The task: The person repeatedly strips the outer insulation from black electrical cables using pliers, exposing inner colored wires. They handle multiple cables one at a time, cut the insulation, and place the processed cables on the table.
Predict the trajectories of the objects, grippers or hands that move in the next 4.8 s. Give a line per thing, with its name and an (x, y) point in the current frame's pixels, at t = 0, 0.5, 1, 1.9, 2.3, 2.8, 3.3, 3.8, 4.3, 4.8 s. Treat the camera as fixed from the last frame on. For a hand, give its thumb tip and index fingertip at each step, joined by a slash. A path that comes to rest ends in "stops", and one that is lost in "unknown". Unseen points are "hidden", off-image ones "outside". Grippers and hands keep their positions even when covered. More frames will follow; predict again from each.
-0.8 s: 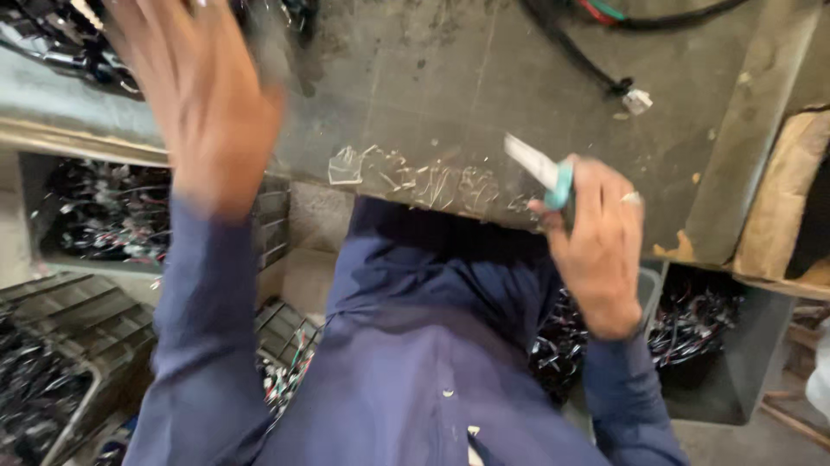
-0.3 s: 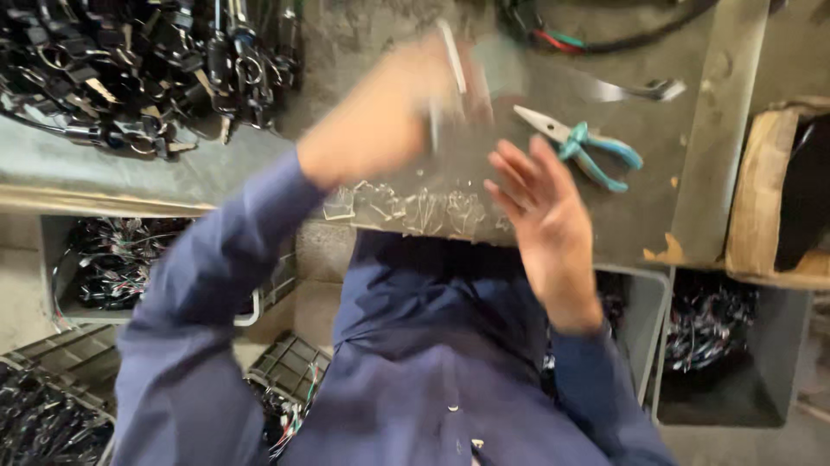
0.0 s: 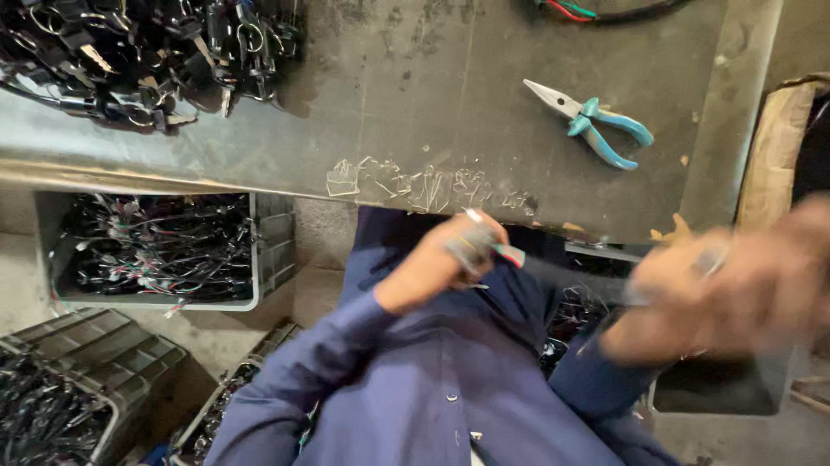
teal-handled needle-nose pliers: (586, 116) (586, 116) (586, 116) (586, 116) (586, 116) (586, 116) (563, 259) (527, 260) (515, 254) (510, 260)
black cable with switch and white connector: (571, 277) (640, 218) (648, 202) (633, 215) (614, 171) (634, 232) (591, 137) (630, 237) (523, 152) (528, 158)
left hand: (497, 226)/(507, 235) (520, 272)/(539, 242) (509, 257)/(517, 219) (498, 253)/(491, 215) (487, 243)/(490, 205) (504, 232)/(516, 206) (468, 209)/(490, 187) (502, 284)/(514, 240) (478, 250)/(473, 231) (460, 259)/(460, 230)
right hand: (806, 245)/(786, 249) outside/(778, 123) (550, 238)/(550, 221) (513, 256)/(505, 232) (486, 272)/(487, 229) (503, 286)/(502, 250) (531, 284)/(535, 263) (530, 257)/(526, 228) (540, 273)/(526, 239) (518, 273)/(515, 253)

